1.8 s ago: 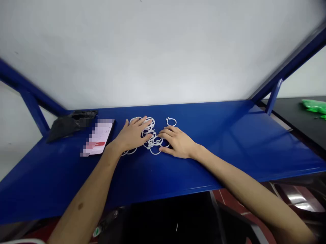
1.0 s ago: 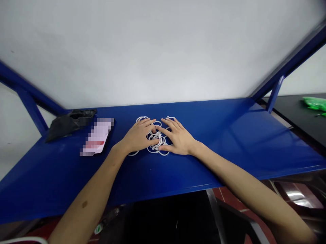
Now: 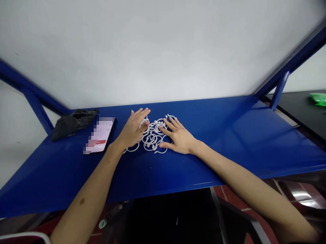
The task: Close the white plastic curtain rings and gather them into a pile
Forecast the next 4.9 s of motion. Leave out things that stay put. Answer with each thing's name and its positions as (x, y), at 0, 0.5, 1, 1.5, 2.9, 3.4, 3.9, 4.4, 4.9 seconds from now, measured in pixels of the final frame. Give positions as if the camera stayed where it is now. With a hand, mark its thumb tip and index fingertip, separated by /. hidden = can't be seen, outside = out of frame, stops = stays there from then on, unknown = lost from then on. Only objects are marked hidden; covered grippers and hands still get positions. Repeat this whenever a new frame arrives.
heap of white plastic curtain rings: (152, 135) (152, 134) (155, 133) (154, 133) (152, 133) (147, 130) (142, 129) stops
left hand: (148, 122)/(151, 110) (154, 136)/(147, 119) (152, 128)/(154, 122) (150, 135)/(153, 121) (159, 140)/(159, 122) (161, 143)/(165, 128) (175, 135)/(174, 125) (169, 127)/(168, 121) (169, 127)/(168, 128)
right hand: (158, 148)/(158, 127) (160, 143)/(161, 126) (162, 139)/(165, 128) (164, 136)/(162, 125) (172, 129)/(170, 122) (177, 135)/(176, 130) (179, 128)/(172, 126) (173, 127)/(171, 122) (175, 130)/(169, 129)

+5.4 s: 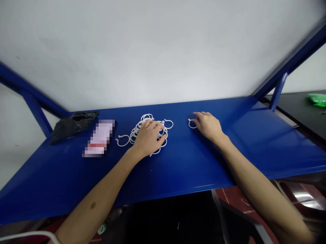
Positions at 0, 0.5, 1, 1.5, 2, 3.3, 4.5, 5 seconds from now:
white plastic curtain ring: (168, 124) (174, 125) (170, 126) (169, 133) (191, 122) stops
white plastic curtain ring: hidden hidden hidden hidden (163, 134) (169, 136) (168, 132) (179, 119)
left hand: (165, 134)/(165, 129) (165, 134)/(163, 127) (165, 124)/(166, 125) (165, 128)/(165, 134) (155, 131)/(161, 130) (157, 128)/(158, 129) (166, 126)/(165, 134) (162, 129)/(165, 127)
right hand: (193, 119)/(192, 115) (175, 130)/(174, 129) (172, 133)/(170, 127) (174, 132)/(172, 134) (192, 118)/(191, 111) (172, 135)/(170, 130) (172, 131)/(171, 129) (183, 120)/(178, 118)

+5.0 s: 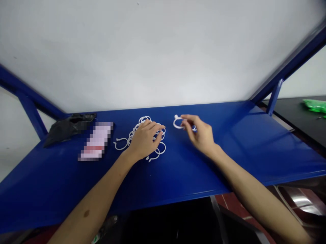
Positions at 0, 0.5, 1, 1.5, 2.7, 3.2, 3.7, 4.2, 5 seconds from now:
white plastic curtain ring: (179, 123) (192, 125) (192, 125) (192, 125) hidden hidden hidden hidden hidden
white plastic curtain ring: hidden (163, 126) (170, 130) (168, 137) (192, 126) hidden hidden hidden hidden
white plastic curtain ring: hidden hidden hidden hidden (165, 124) (168, 128) (169, 132) (171, 134) (193, 126)
right hand: (184, 124)/(178, 121) (185, 125)/(183, 117) (175, 132)/(172, 127) (171, 138)/(170, 138) (192, 119)/(192, 119) (176, 130)/(177, 125) (174, 133)/(174, 129) (175, 134)/(173, 136) (165, 148)/(164, 143)

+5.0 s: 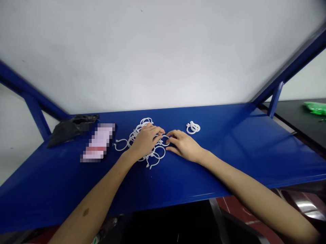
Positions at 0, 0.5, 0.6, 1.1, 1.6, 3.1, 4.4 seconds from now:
white plastic curtain ring: (164, 140) (171, 131) (171, 133) (167, 138) (192, 126) hidden hidden
white plastic curtain ring: hidden hidden hidden hidden hidden (181, 129) (199, 125)
left hand: (161, 135)/(164, 134) (163, 132)/(166, 127) (167, 132)/(168, 130) (166, 132)/(168, 128) (160, 135)/(164, 135) (165, 135)/(166, 131) (168, 134)/(169, 137)
right hand: (166, 149)/(165, 144) (173, 138)/(174, 136) (171, 140)/(171, 132) (173, 141)/(168, 140) (193, 120)/(189, 118) (182, 126)/(178, 127) (173, 137)/(174, 138)

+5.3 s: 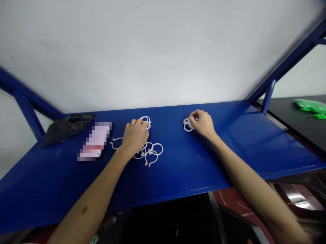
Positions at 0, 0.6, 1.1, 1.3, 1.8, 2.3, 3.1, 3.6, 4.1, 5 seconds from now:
white plastic curtain ring: hidden hidden hidden hidden (166, 134) (166, 136) (192, 116) hidden hidden hidden
white plastic curtain ring: hidden hidden hidden hidden (167, 143) (164, 144) (164, 128) (162, 137) (161, 137) (166, 131)
left hand: (147, 130)/(149, 127) (142, 125)/(148, 121) (143, 132)/(147, 127) (141, 122)/(144, 118) (164, 129)/(165, 124) (164, 133)/(167, 133) (161, 132)/(163, 131) (164, 139)/(164, 136) (164, 140)/(163, 138) (165, 133)/(165, 135)
right hand: (192, 117)/(190, 117) (182, 121)/(181, 122) (173, 132)/(172, 133) (171, 134)/(170, 134) (170, 134)/(168, 131) (171, 139)/(167, 140) (194, 112)/(192, 114) (185, 122)/(185, 114) (177, 132)/(182, 114) (194, 111)/(195, 110)

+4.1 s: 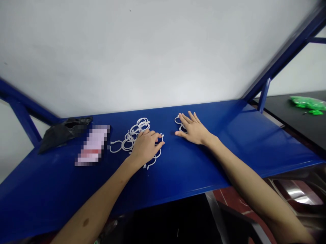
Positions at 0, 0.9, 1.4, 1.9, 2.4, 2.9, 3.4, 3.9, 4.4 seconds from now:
white plastic curtain ring: (159, 138) (164, 132) (166, 136) (166, 140) (195, 123) hidden hidden hidden hidden
white plastic curtain ring: hidden hidden hidden hidden hidden (155, 125) (162, 133) (163, 132) (166, 136)
left hand: (163, 141)/(162, 139) (163, 135)/(163, 136) (164, 132)/(165, 131) (164, 137)/(167, 140) (148, 131)/(149, 128) (154, 127)/(154, 128) (161, 130)/(159, 124) (160, 128)/(160, 129) (162, 132)/(162, 136)
right hand: (176, 133)/(180, 115) (191, 112)/(193, 110) (168, 134)/(167, 132) (169, 142)/(166, 146) (194, 120)/(191, 121) (181, 125)/(179, 121) (171, 137)/(167, 132) (166, 137)/(170, 135) (171, 135)/(170, 138)

